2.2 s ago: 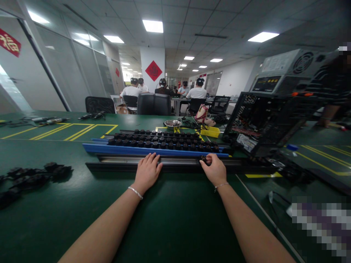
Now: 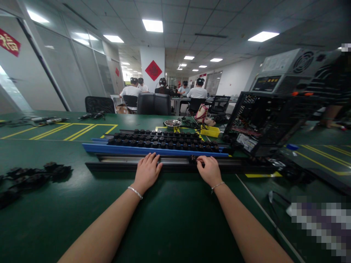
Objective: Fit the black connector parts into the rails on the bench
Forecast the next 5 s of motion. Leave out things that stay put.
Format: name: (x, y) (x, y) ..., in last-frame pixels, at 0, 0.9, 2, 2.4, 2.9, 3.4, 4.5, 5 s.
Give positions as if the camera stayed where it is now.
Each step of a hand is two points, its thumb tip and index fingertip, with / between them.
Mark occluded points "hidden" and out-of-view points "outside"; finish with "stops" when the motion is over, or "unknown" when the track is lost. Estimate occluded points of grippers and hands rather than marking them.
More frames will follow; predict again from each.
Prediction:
black connector part: (192, 159) (186, 159) (179, 159) (178, 159) (175, 159) (171, 159) (166, 158) (162, 158)
right hand: (199, 162)/(197, 161) (193, 165)/(190, 163) (186, 170)/(183, 163) (187, 172)/(183, 164) (184, 175)/(179, 166) (182, 179)/(174, 169) (180, 172)/(177, 161) (181, 169)/(181, 163)

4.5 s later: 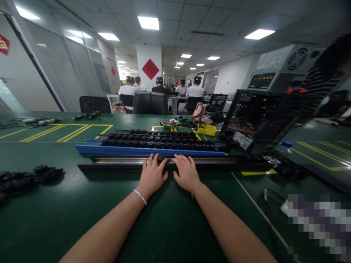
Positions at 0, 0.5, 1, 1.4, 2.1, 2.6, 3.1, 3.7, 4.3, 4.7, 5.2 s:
black connector part: (161, 159) (157, 159) (153, 157) (150, 158) (143, 158) (139, 157) (135, 157) (135, 157) (135, 157) (133, 156) (130, 156)
left hand: (167, 172)/(167, 159) (165, 169)/(163, 158) (161, 165)/(160, 158) (156, 163)/(156, 158) (149, 161)/(151, 158) (144, 160)/(146, 158) (139, 160)/(142, 157) (143, 160)/(142, 156) (144, 159)/(142, 154) (143, 159)/(139, 153) (139, 157)/(138, 153)

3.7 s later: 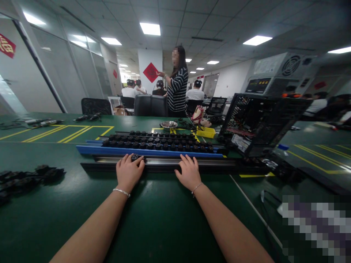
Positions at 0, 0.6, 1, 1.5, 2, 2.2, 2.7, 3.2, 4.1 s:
black connector part: (135, 158) (135, 158) (133, 157) (130, 157) (128, 157) (128, 157) (123, 157) (119, 157) (111, 157)
left hand: (142, 161)/(142, 156) (144, 160)/(142, 155) (142, 160)/(139, 153) (139, 158)/(138, 154) (135, 158)/(135, 154) (135, 158)/(135, 154) (130, 157)/(130, 153) (127, 156)/(127, 153) (119, 155)/(119, 152)

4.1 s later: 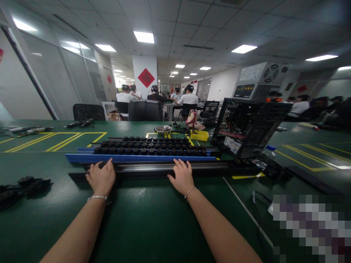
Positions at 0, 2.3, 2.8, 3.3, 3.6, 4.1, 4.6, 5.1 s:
right hand: (169, 175)/(172, 172) (168, 176)/(171, 170) (167, 175)/(171, 171) (168, 174)/(171, 169) (207, 159)/(211, 154) (229, 165)/(237, 159) (229, 164)/(234, 159) (227, 164)/(233, 160)

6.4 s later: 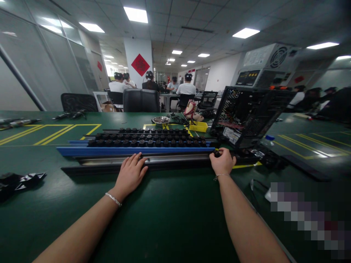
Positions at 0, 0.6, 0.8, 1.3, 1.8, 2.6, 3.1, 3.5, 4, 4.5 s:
black connector part: (218, 153) (212, 154) (208, 154) (204, 155) (201, 154) (197, 154) (195, 155) (192, 154) (192, 155) (189, 156)
right hand: (214, 154)/(219, 150) (209, 154)/(212, 151) (205, 154)/(208, 151) (201, 154)/(204, 151) (197, 154)/(199, 151) (194, 155)/(196, 151) (190, 154)/(193, 152) (188, 155)/(192, 151) (186, 156)/(193, 158) (184, 156)/(189, 157)

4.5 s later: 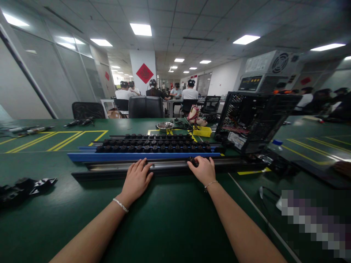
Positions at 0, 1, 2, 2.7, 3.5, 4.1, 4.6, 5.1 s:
black connector part: (194, 161) (187, 161) (183, 161) (176, 162) (172, 162) (170, 163) (169, 163) (165, 163)
right hand: (189, 162)/(194, 163) (185, 164)/(188, 163) (185, 164)/(185, 163) (180, 167)/(179, 164) (176, 170)/(175, 164) (174, 172)/(173, 164) (173, 174)/(172, 163) (173, 175)/(171, 164)

